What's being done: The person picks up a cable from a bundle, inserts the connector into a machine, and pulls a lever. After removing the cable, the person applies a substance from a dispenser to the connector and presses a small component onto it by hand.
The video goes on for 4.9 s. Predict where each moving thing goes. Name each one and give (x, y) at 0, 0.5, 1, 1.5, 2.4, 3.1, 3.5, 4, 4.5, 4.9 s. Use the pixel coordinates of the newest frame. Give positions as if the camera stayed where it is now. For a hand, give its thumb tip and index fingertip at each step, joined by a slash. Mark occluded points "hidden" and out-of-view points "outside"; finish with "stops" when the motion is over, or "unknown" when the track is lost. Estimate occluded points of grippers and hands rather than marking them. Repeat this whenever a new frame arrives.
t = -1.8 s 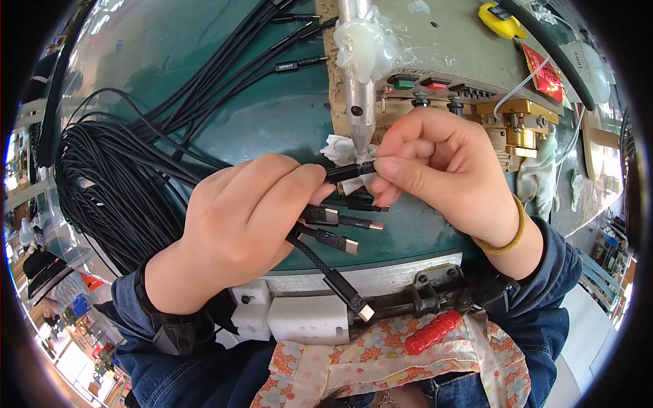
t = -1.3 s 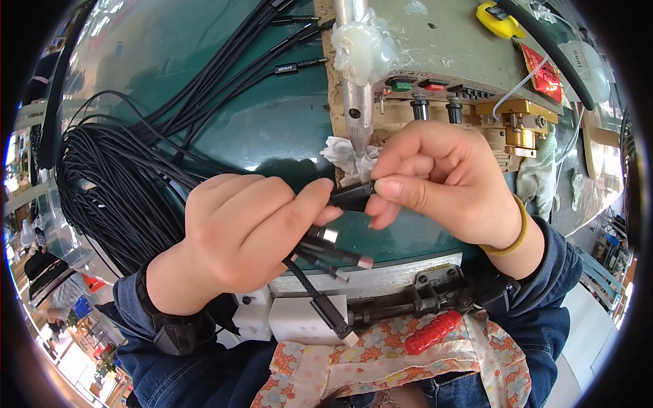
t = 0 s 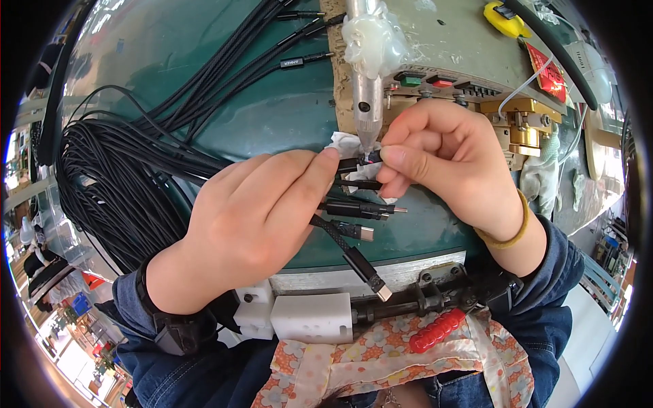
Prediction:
bunch of black USB cables: (335, 202) (332, 205) (333, 229) (328, 238) (334, 199) (329, 222) (339, 214) (350, 205) (341, 193) (340, 195)
left hand: (303, 199)/(326, 158) (298, 199)/(324, 160) (312, 208)/(337, 182) (316, 227)/(342, 199) (321, 188)/(332, 153) (322, 212)/(337, 175) (331, 224)/(343, 190) (314, 220)/(332, 212) (312, 183)/(326, 159) (313, 187)/(326, 156)
right hand: (387, 160)/(385, 151) (393, 165)/(391, 155) (399, 183)/(393, 174) (391, 208)/(387, 200) (388, 161)/(385, 150) (388, 193)/(387, 178) (377, 226)/(399, 223) (385, 206)/(401, 209) (378, 157)/(383, 173) (392, 173)/(391, 156)

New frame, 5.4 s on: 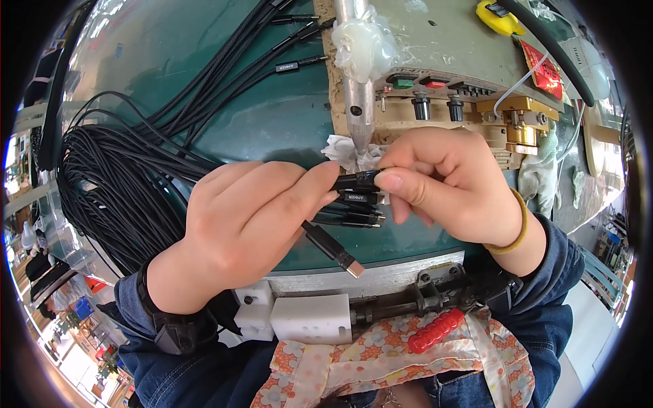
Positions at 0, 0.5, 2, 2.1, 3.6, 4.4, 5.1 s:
bunch of black USB cables: (335, 204) (340, 208) (338, 195) (338, 195) (280, 312) (244, 351) (267, 323)
red-handled toggle press lever: (437, 330) (437, 330) (437, 330) (437, 330) (500, 333) (527, 316) (486, 311)
left hand: (316, 198)/(326, 168) (327, 219)/(338, 183) (306, 180)/(333, 157) (306, 179)/(332, 156) (263, 295)/(285, 285) (238, 329)/(256, 324) (249, 321)/(272, 301)
right hand: (382, 182)/(383, 182) (378, 197)/(389, 212) (384, 177)/(386, 164) (389, 177)/(389, 163) (466, 317)/(475, 306) (534, 283)/(513, 282) (486, 280)/(488, 282)

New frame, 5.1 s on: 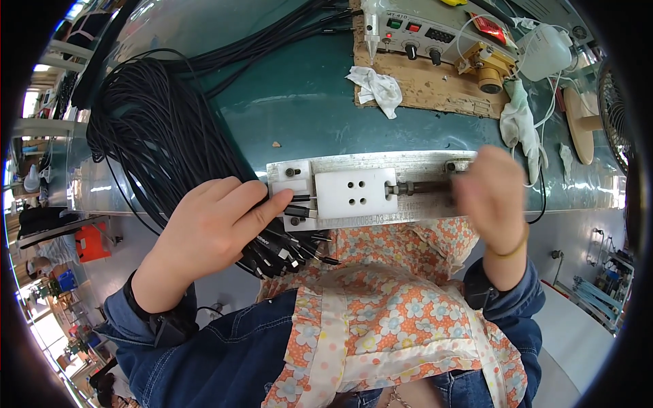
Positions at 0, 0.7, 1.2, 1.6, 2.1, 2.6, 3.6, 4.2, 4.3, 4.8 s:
bunch of black USB cables: (267, 226) (261, 232) (269, 215) (270, 223) (259, 218) (259, 219) (282, 203) (283, 203) (280, 203) (258, 256)
red-handled toggle press lever: (488, 192) (480, 189) (544, 188) (554, 185) (513, 189) (473, 191) (554, 187) (551, 190) (494, 196) (441, 197)
left hand: (248, 227)/(281, 195) (252, 224)/(278, 198) (254, 216)/(285, 194) (248, 224)/(288, 196) (244, 222)/(280, 193) (258, 218)/(279, 197) (259, 218)/(285, 196) (259, 222)/(286, 202) (255, 223)/(282, 201) (244, 89)/(259, 58)
right hand: (480, 177)/(485, 188) (476, 178)/(478, 187) (560, 170)/(532, 180) (578, 170)/(556, 178) (486, 176)/(487, 188) (460, 175)/(468, 184) (569, 173)/(547, 184) (526, 185)/(533, 184) (479, 184)/(496, 188) (406, 213)/(427, 193)

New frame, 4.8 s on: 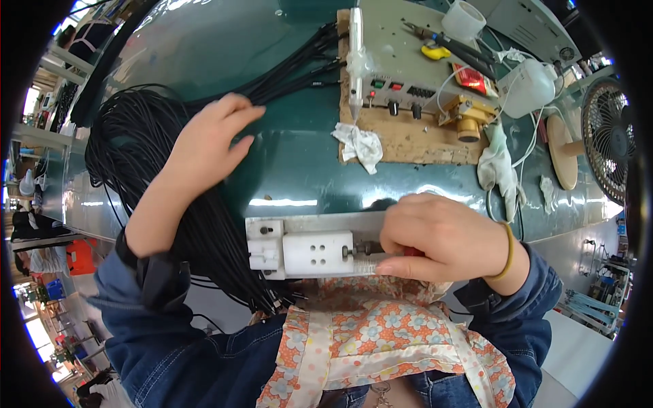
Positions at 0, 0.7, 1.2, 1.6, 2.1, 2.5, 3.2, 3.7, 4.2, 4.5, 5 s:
bunch of black USB cables: (296, 66) (258, 40) (335, 186) (334, 198) (335, 184) (332, 188) (329, 198) (335, 195) (333, 178) (333, 182) (334, 195)
red-handled toggle press lever: (413, 250) (427, 253) stops
left hand: (243, 141)/(257, 112) (245, 65)/(247, 63) (317, 169)/(332, 144) (322, 180)/(332, 154) (321, 156)/(335, 133) (318, 161)/(331, 138) (328, 174)/(336, 149) (324, 186)/(341, 153) (317, 163)/(330, 137) (317, 163)/(329, 138) (324, 172)/(334, 145)
right hand: (383, 264)/(402, 247) (374, 177)/(378, 180) (384, 160)/(386, 173) (378, 178)/(392, 189) (369, 134)/(378, 158) (370, 145)/(374, 148) (367, 161)/(379, 179) (383, 178)/(410, 193) (368, 137)/(378, 158) (369, 148)/(380, 155) (369, 157)/(380, 160)

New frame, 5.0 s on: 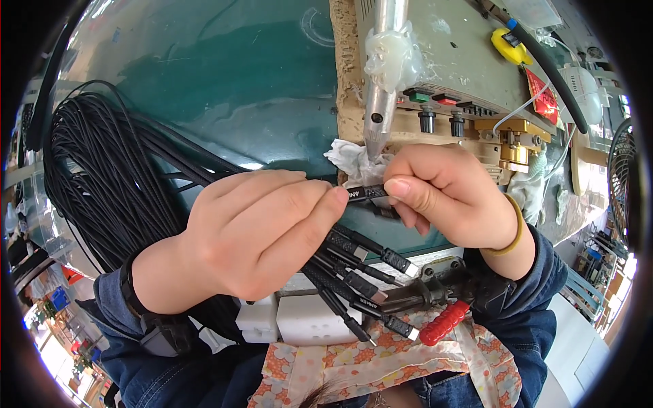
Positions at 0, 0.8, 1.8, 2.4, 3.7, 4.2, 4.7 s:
bunch of black USB cables: (332, 255) (328, 265) (328, 250) (328, 231) (324, 244) (329, 229) (328, 231)
left hand: (314, 217)/(330, 184) (309, 229)/(328, 205) (306, 232)/(338, 201) (312, 193)/(323, 170) (326, 215)/(336, 183) (305, 198)/(329, 163) (310, 197)/(332, 169)
right hand: (386, 198)/(400, 196) (383, 212)/(401, 231) (399, 258)/(394, 250) (390, 163)/(385, 153) (399, 239)/(402, 226) (390, 168)/(387, 150) (392, 182)/(392, 162)

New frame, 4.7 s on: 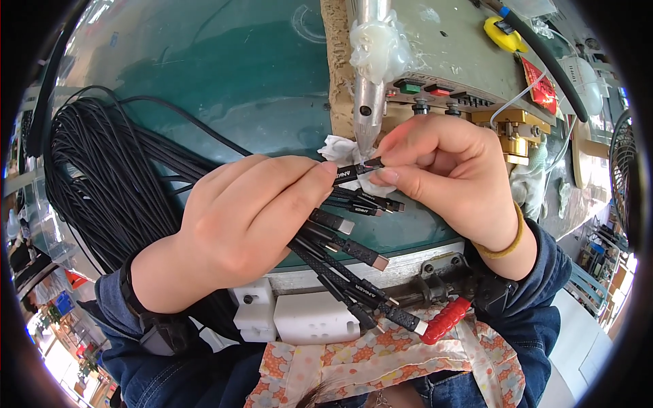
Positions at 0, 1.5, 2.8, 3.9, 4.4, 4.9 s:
bunch of black USB cables: (321, 230) (333, 247) (327, 235) (326, 218) (324, 223) (318, 243)
left hand: (304, 195)/(324, 167) (306, 225)/(326, 194) (308, 208)/(328, 178) (301, 195)/(323, 159) (301, 196)/(325, 164) (307, 218)/(321, 186)
right hand: (385, 179)/(385, 158) (380, 237)/(372, 229) (389, 189)/(389, 182) (384, 177)/(380, 152) (386, 177)/(389, 156) (388, 196)/(379, 185)

